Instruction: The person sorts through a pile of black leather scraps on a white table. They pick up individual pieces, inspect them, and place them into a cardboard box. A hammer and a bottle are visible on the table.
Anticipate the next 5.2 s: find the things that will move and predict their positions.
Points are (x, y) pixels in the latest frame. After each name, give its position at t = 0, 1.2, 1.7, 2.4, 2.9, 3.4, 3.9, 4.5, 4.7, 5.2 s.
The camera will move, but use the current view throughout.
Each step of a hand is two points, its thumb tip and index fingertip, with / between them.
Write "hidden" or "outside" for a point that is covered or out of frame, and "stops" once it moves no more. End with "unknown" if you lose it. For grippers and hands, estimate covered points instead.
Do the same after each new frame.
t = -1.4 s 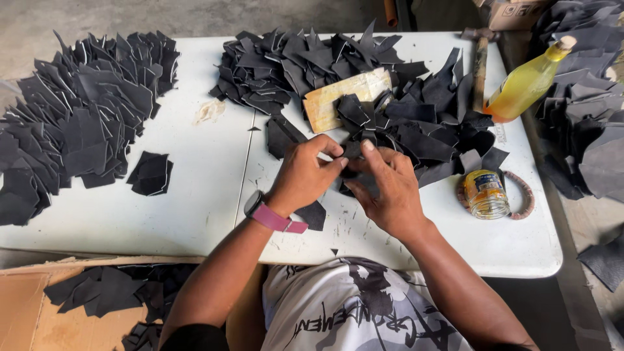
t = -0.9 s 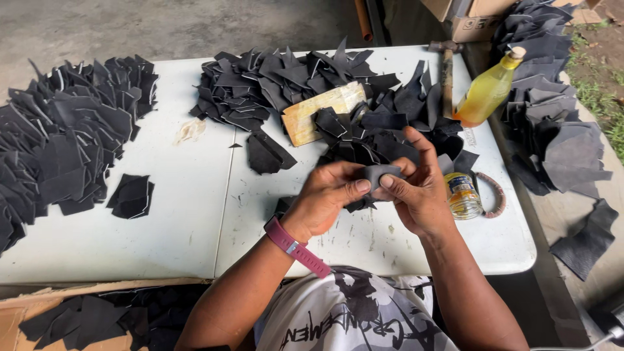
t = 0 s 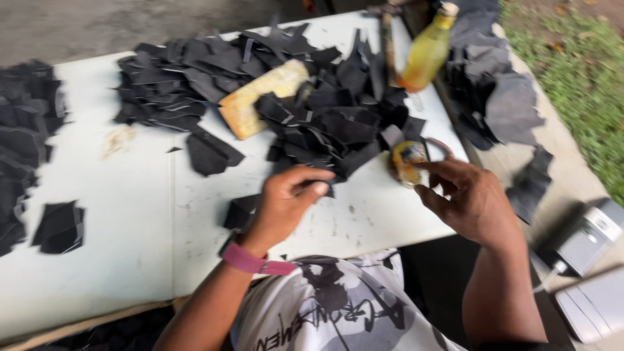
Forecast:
black leather scrap: (318, 183) (344, 196) (347, 200) (344, 198) (339, 198) (346, 184) (334, 181) (336, 184) (280, 179) (213, 226)
left hand: (326, 185)/(331, 173) (336, 198)/(342, 163) (336, 204)/(345, 164) (335, 198)/(345, 158) (333, 196)/(342, 155) (332, 193)/(335, 163) (333, 198)/(334, 154) (334, 201)/(335, 156) (289, 180)/(286, 149) (228, 229)/(232, 230)
right hand: (417, 191)/(414, 161) (396, 232)/(383, 176) (377, 219)/(364, 170) (372, 240)/(353, 206) (368, 237)/(354, 198) (363, 228)/(348, 197) (369, 229)/(354, 206) (363, 218)/(348, 191) (382, 194)/(387, 157) (362, 201)/(371, 161)

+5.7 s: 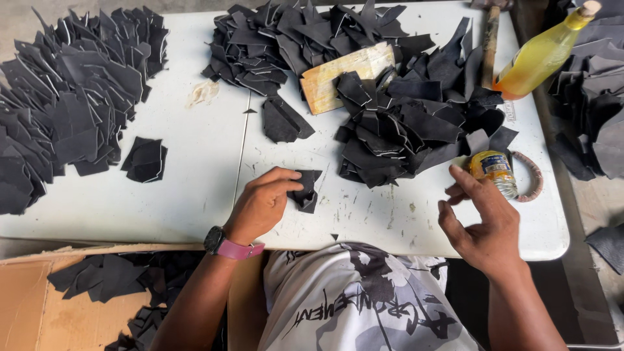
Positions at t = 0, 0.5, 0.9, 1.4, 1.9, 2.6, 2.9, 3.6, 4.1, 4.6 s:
black leather scrap: (304, 193) (332, 234) stops
triangular black leather scrap: hidden (352, 158) (357, 154) (366, 152) (354, 136) (382, 172) (380, 173) (378, 174) (380, 172) (383, 169)
left hand: (285, 189)/(300, 185) (351, 168)/(331, 158) (345, 146)/(340, 128) (353, 139)/(356, 126) (345, 133)/(348, 115) (377, 171)/(391, 138) stops
right hand: (441, 205)/(453, 169) (497, 241)/(495, 209) (489, 228)/(488, 195) (490, 237)/(486, 196) (441, 214)/(453, 167) (416, 200)/(428, 140) (413, 210)/(412, 163) (413, 187)/(424, 140) (410, 209)/(404, 176) (399, 207)/(404, 160)

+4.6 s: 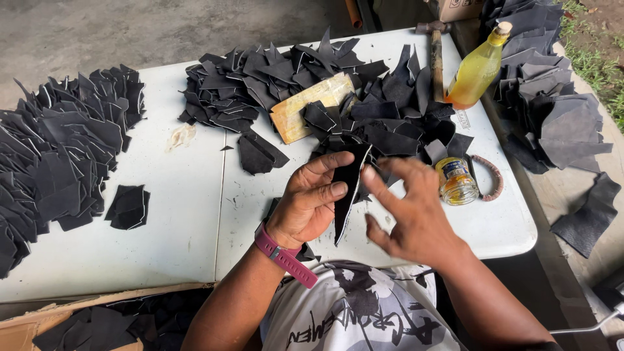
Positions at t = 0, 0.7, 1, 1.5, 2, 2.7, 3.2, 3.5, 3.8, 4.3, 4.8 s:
triangular black leather scrap: (349, 185) (351, 173) (352, 171) (350, 163) (348, 161) (349, 163) (350, 169) (352, 183) (351, 184) (347, 170) (309, 163)
left hand: (342, 187)/(351, 157) (341, 192)/(349, 156) (345, 191)/(353, 150) (345, 201)/(355, 138) (344, 198)/(352, 137) (348, 200)/(353, 140) (342, 199)/(352, 146) (340, 212)/(354, 158) (342, 213)/(358, 158) (342, 200)/(351, 145) (305, 172)/(310, 146)
right hand: (370, 219)/(364, 175) (369, 242)/(358, 206) (377, 228)/(357, 202) (378, 252)/(363, 226) (380, 243)/(365, 219) (376, 232)/(361, 202) (374, 223)/(363, 194) (386, 190)/(387, 147) (375, 205)/(370, 161) (370, 244)/(349, 217) (391, 244)/(386, 212)

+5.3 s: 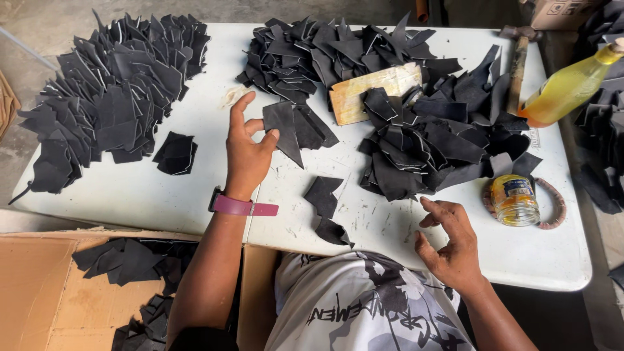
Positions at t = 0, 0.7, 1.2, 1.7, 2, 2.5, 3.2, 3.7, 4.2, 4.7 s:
triangular black leather scrap: (284, 129) (306, 122) (330, 131) stops
tapered black leather scrap: hidden hidden hidden hidden (389, 178) (384, 166) (388, 176) (401, 186) (400, 189) (396, 181)
left hand: (277, 133)/(253, 91) (287, 125)/(292, 122) (299, 148)/(309, 145) (387, 176)/(367, 163) (378, 169)/(365, 155) (373, 151)/(365, 133) (390, 165)/(398, 139) (398, 183)/(412, 150) (397, 182)/(413, 150) (395, 174)/(411, 140)
right hand: (418, 235)/(423, 200) (418, 235)/(421, 200) (417, 239)/(416, 206) (518, 264)/(517, 236) (511, 249)/(512, 216) (511, 242)/(515, 211) (514, 253)/(509, 201) (457, 228)/(445, 160) (443, 222)/(443, 167) (430, 235)/(421, 194)

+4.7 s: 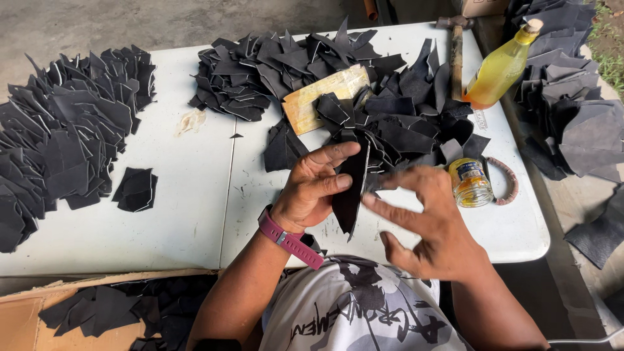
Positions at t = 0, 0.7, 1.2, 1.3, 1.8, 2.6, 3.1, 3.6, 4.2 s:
tapered black leather scrap: (349, 187) (354, 161) (346, 160) (343, 159) (345, 156) (334, 151) (240, 144) (246, 158) (284, 209)
left hand: (347, 181)/(357, 145) (358, 189)/(353, 158) (350, 186)/(347, 150) (348, 182)/(342, 145) (348, 185)/(342, 143) (340, 166)/(334, 132) (245, 146)/(236, 140) (248, 165)/(244, 162) (275, 226)/(285, 226)
right hand: (387, 236)/(368, 198) (368, 207)/(399, 148) (390, 240)/(378, 197) (402, 246)/(386, 205) (383, 250)/(373, 201) (387, 246)/(384, 213) (441, 216)/(455, 178) (413, 214)/(426, 178) (380, 202)/(390, 163)

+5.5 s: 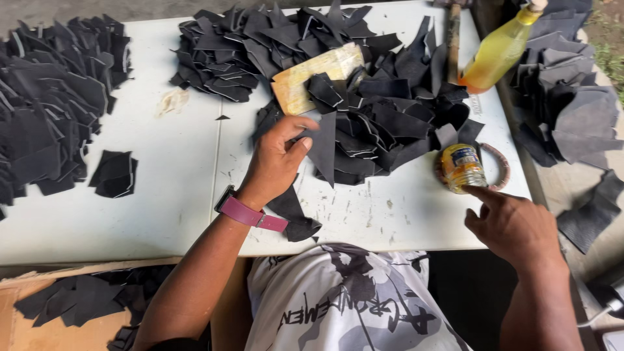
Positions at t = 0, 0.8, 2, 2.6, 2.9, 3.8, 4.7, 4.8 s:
triangular black leather scrap: (323, 144) (354, 173) (351, 161) (359, 153) (357, 148) (260, 136) (271, 127) (269, 127)
left hand: (311, 140)/(316, 124) (348, 178)/(360, 141) (341, 165)/(351, 138) (346, 188)/(361, 132) (347, 184)/(360, 126) (254, 143)/(230, 105) (250, 138)/(256, 134) (244, 140)/(257, 133)
right hand: (470, 214)/(467, 187) (410, 213)/(399, 148) (379, 248)/(353, 216) (382, 218)/(366, 181) (379, 225)/(361, 199) (407, 219)/(409, 186) (405, 215)/(407, 182) (406, 212)/(408, 181)

